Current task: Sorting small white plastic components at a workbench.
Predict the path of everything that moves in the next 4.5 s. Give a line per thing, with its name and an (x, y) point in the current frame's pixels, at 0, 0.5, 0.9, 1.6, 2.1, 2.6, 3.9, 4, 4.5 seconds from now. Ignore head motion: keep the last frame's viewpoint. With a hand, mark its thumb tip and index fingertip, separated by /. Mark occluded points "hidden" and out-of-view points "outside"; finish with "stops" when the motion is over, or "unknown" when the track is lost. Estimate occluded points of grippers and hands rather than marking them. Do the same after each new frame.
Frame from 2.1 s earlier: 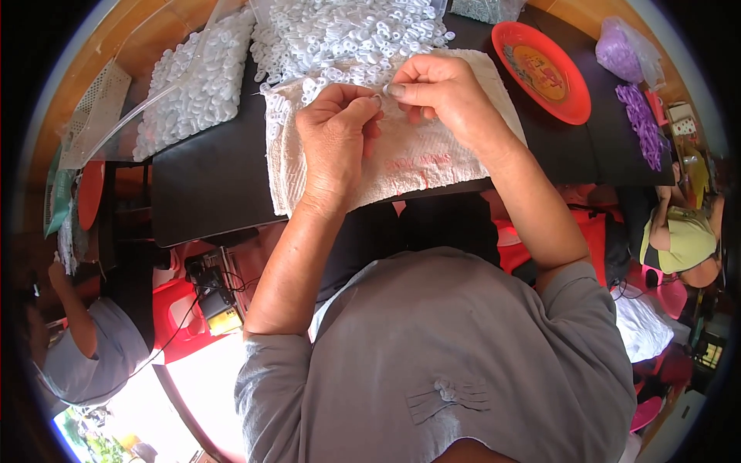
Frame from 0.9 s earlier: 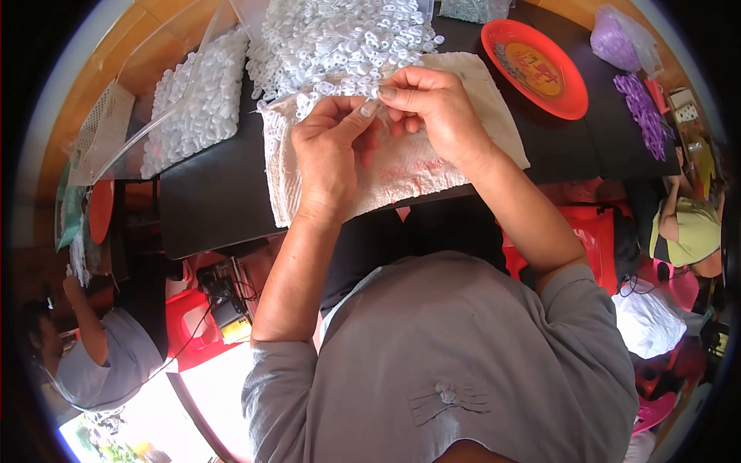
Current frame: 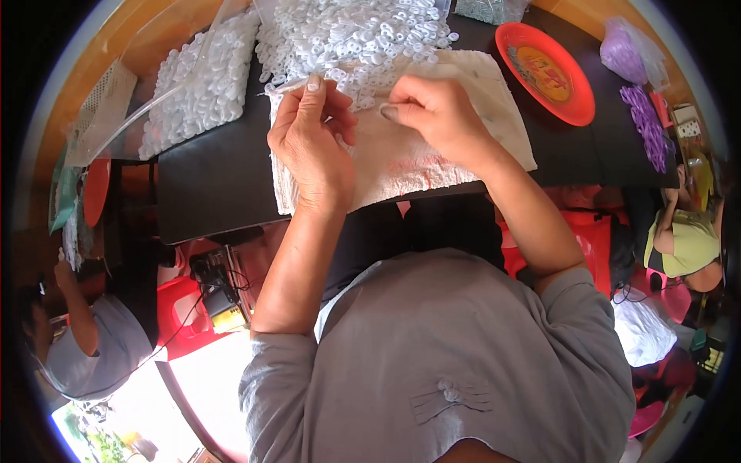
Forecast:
white plastic cord stopper: (317, 76) (321, 76) (350, 83) (417, 110) (110, 35) hidden hidden hidden hidden
white plastic cord stopper: hidden hidden hidden hidden hidden hidden (377, 99) (376, 98) (400, 77)
left hand: (314, 78)/(333, 89) (318, 78)/(336, 89) (348, 86)/(355, 87) (416, 128)/(411, 105) (128, 35)/(117, 33) (355, 110)/(353, 103) (365, 91)/(372, 101) (365, 92)/(372, 100) (389, 127)/(391, 123)
right hand: (388, 108)/(393, 107) (390, 126)/(391, 121) (390, 124)/(397, 117) (428, 102)/(429, 118) (436, 107)/(435, 102) (431, 112)/(431, 109) (390, 98)/(394, 95) (390, 98)/(393, 94) (409, 80)/(407, 77)

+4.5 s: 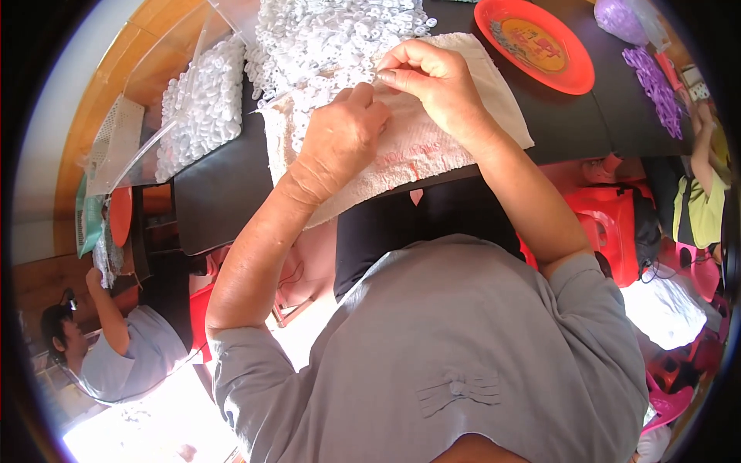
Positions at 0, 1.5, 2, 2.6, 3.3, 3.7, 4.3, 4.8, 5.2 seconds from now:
white plastic cord stopper: (376, 74) (365, 97) (365, 97) (362, 105) (369, 100) (367, 108) (373, 115) (376, 114) (379, 114)
left hand: (377, 123)/(378, 120) (362, 101)/(359, 104) (361, 104)/(360, 103) (358, 111)/(354, 99) (361, 110)/(356, 101) (361, 109)/(362, 112) (370, 116)/(369, 117) (403, 131)/(400, 130) (384, 124)/(385, 120)
right hand: (386, 75)/(383, 72) (379, 95)/(381, 95) (379, 98)/(380, 99) (378, 102)/(376, 100) (379, 98)/(380, 100) (376, 105)/(378, 104) (367, 90)/(366, 94) (327, 100)/(312, 105) (360, 79)/(352, 74)

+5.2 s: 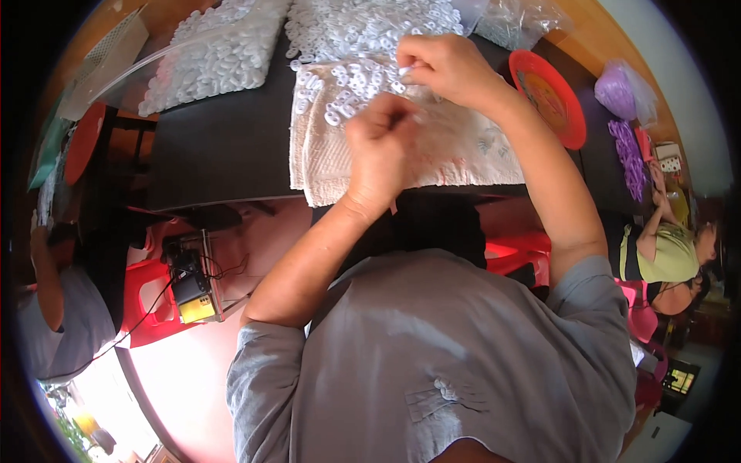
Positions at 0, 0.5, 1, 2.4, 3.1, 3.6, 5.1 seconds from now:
white plastic cord stopper: (419, 116) (410, 111) (404, 103) (411, 105) (381, 91) (382, 92) (447, 138)
left hand: (421, 126)/(423, 123) (409, 112)/(406, 112) (399, 103)/(400, 106) (405, 107)/(404, 113) (380, 92)/(379, 97) (379, 93)/(380, 97) (448, 152)/(441, 134)
right hand: (410, 78)/(405, 71) (455, 103)/(460, 103) (424, 101)/(429, 98) (422, 102)/(413, 105) (416, 130)/(422, 129) (416, 144)/(411, 136) (455, 128)/(453, 144)

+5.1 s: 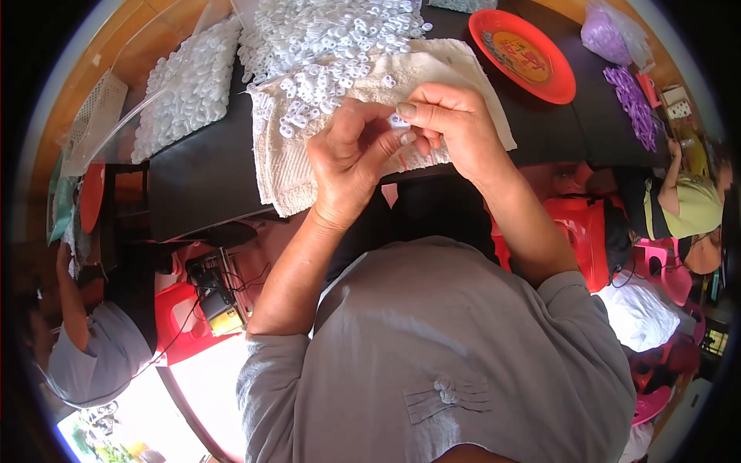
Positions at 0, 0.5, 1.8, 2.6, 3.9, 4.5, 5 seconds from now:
white plastic cord stopper: hidden hidden hidden hidden (344, 79) (357, 78) (346, 109)
left hand: (403, 135)/(390, 118) (409, 133)/(387, 111) (343, 107)/(346, 99) (360, 124)/(357, 121) (335, 82)/(342, 89) (351, 118)/(348, 115) (337, 110)/(339, 109)
right hand: (403, 109)/(407, 125) (399, 104)/(397, 122) (463, 101)/(461, 95) (421, 96)/(420, 94) (353, 82)/(354, 77) (370, 81)/(368, 78) (363, 105)/(366, 103)

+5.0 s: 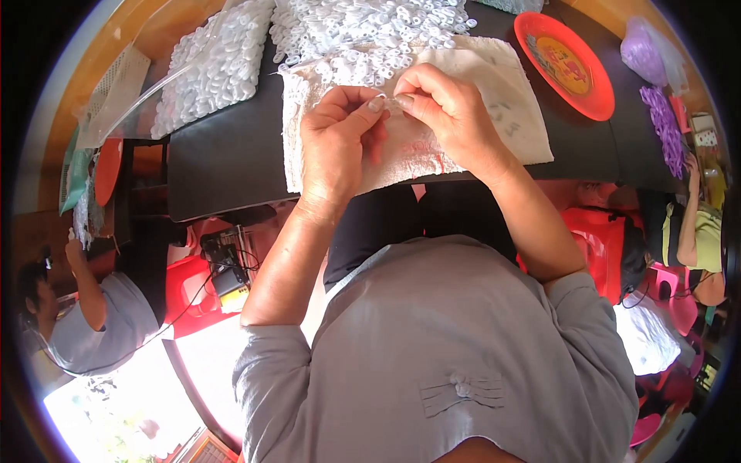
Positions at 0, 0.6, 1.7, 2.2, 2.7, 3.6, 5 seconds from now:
white plastic cord stopper: (386, 101) (388, 102) (397, 113) (382, 101) (377, 89) (386, 81) (389, 80)
left hand: (376, 100)/(378, 100) (383, 105)/(384, 103) (396, 115)/(394, 114) (379, 107)/(380, 105) (365, 93)/(369, 94) (376, 80)/(379, 82) (385, 87)/(387, 90)
right hand: (404, 99)/(408, 97) (409, 102)/(409, 98) (355, 62)/(359, 57) (376, 67)/(386, 62) (406, 80)/(391, 72) (409, 75)/(396, 67) (399, 78)/(398, 82)

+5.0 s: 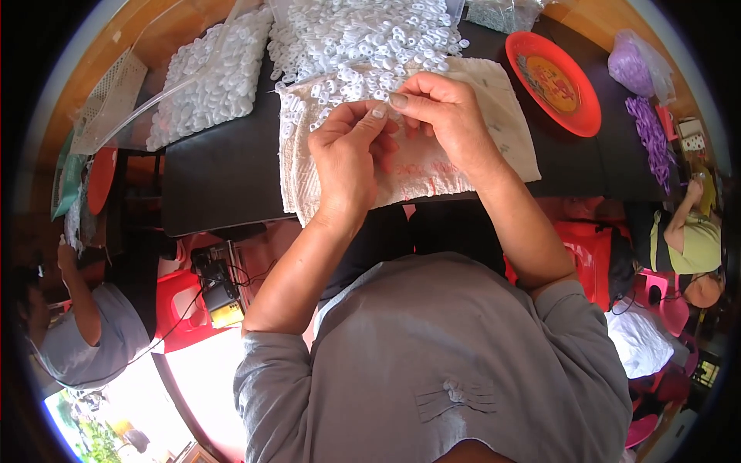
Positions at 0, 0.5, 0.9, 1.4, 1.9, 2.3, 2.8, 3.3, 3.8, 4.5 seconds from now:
white plastic cord stopper: (386, 102) (328, 131) (331, 132) (372, 139) (360, 151) (354, 156) (119, 31) hidden hidden hidden
white plastic cord stopper: hidden hidden hidden hidden hidden hidden hidden hidden (442, 114) (429, 86)
cream towel with red print: (405, 139) (405, 139) (405, 139) (405, 139) (405, 139) (405, 139) (399, 136) (419, 132) stops
left hand: (381, 108)/(382, 112) (322, 135)/(321, 126) (327, 137)/(324, 128) (353, 153)/(349, 135) (368, 165)/(355, 138) (366, 163)/(350, 151) (137, 30)/(123, 31) (436, 125)/(448, 120) (439, 116)/(441, 115) (417, 85)/(416, 78)
right hand: (395, 100)/(394, 104) (383, 136)/(388, 132) (389, 142)/(386, 138) (373, 132)/(387, 140) (354, 138)/(375, 150) (354, 144)/(362, 155) (512, 153)/(508, 170) (528, 141)/(523, 156) (496, 130)/(497, 138) (440, 91)/(436, 81)

